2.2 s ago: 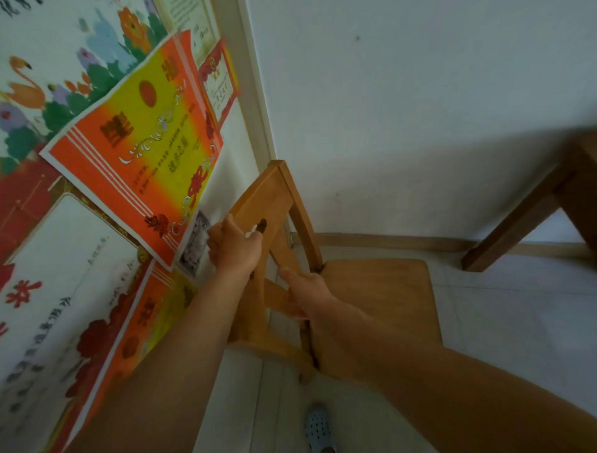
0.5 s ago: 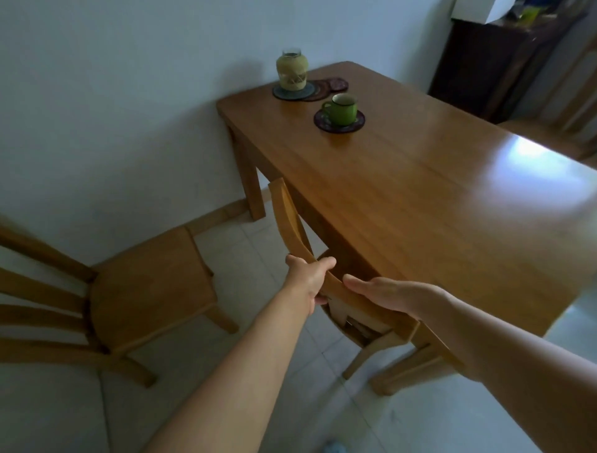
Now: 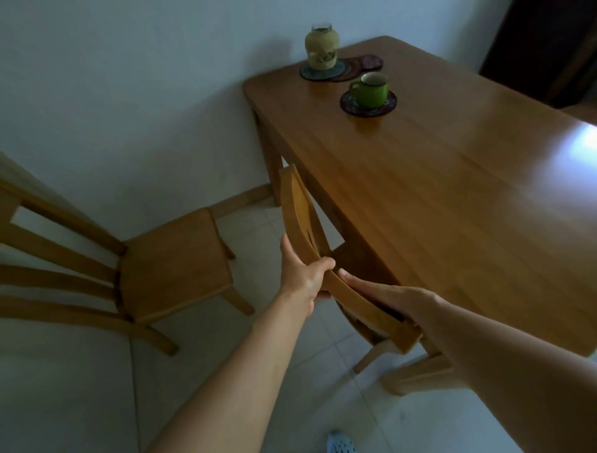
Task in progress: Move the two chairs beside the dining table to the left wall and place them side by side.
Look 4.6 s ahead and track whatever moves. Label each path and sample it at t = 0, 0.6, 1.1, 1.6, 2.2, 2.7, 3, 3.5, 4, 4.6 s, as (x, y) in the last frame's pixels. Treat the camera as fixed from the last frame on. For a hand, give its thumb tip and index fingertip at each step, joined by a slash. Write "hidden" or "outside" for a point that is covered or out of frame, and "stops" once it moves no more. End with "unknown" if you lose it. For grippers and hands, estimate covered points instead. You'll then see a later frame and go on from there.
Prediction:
wooden chair with slatted back: (359, 306) (330, 282) (273, 318) (242, 348) (242, 362) (210, 404) (191, 433) outside outside outside
left hand: (333, 263)/(284, 233) (251, 295)/(211, 262) (99, 382)/(65, 336) outside outside outside outside outside outside outside
right hand: (336, 278)/(339, 294) (254, 314)/(270, 357) (92, 408)/(123, 444) outside outside outside outside outside outside outside

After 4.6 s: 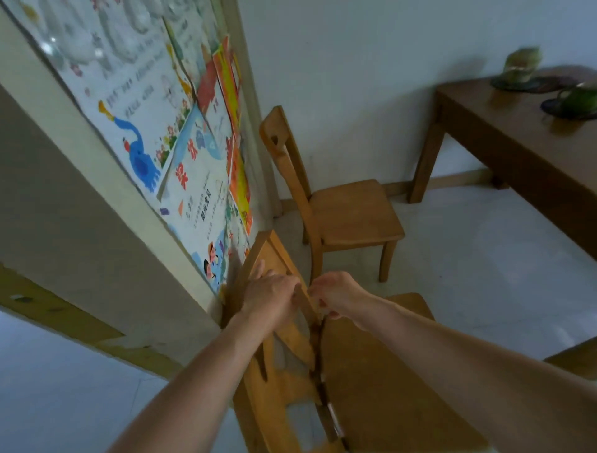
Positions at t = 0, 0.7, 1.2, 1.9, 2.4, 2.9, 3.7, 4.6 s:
wooden chair with slatted back: (331, 217) (331, 217) (331, 196) (325, 193) (324, 210) (322, 221) (320, 227) (322, 221)
wooden chair with slatted back: (350, 378) (349, 339) stops
left hand: (304, 288)/(303, 283) (310, 186)/(306, 177) (292, 144)/(271, 140) (292, 154)/(280, 147) (291, 175)/(268, 163) (286, 197)/(260, 179) (280, 212)/(250, 192) (275, 213)/(253, 195)
right hand: (309, 286)/(309, 291) (334, 206)/(335, 205) (292, 178)/(298, 171) (284, 186)/(287, 178) (282, 209)/(287, 189) (280, 235)/(285, 213) (285, 244)/(283, 230) (275, 241)/(277, 235)

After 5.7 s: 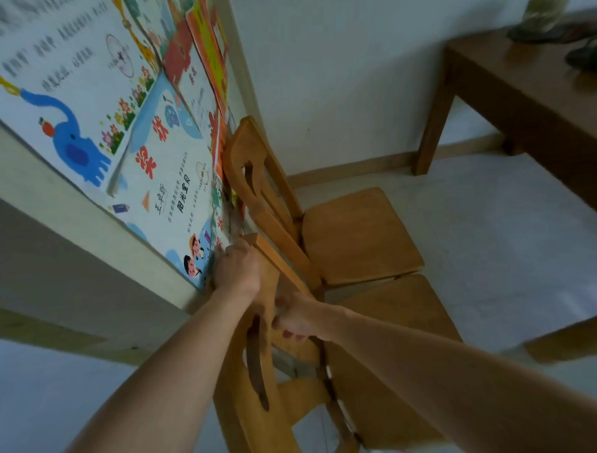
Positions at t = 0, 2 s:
wooden chair with slatted back: (325, 241) (329, 213)
wooden chair with slatted back: (356, 378) (355, 336)
left hand: (250, 265)/(234, 237) (275, 207)/(253, 191)
right hand: (271, 325)/(273, 306) (288, 218)/(293, 229)

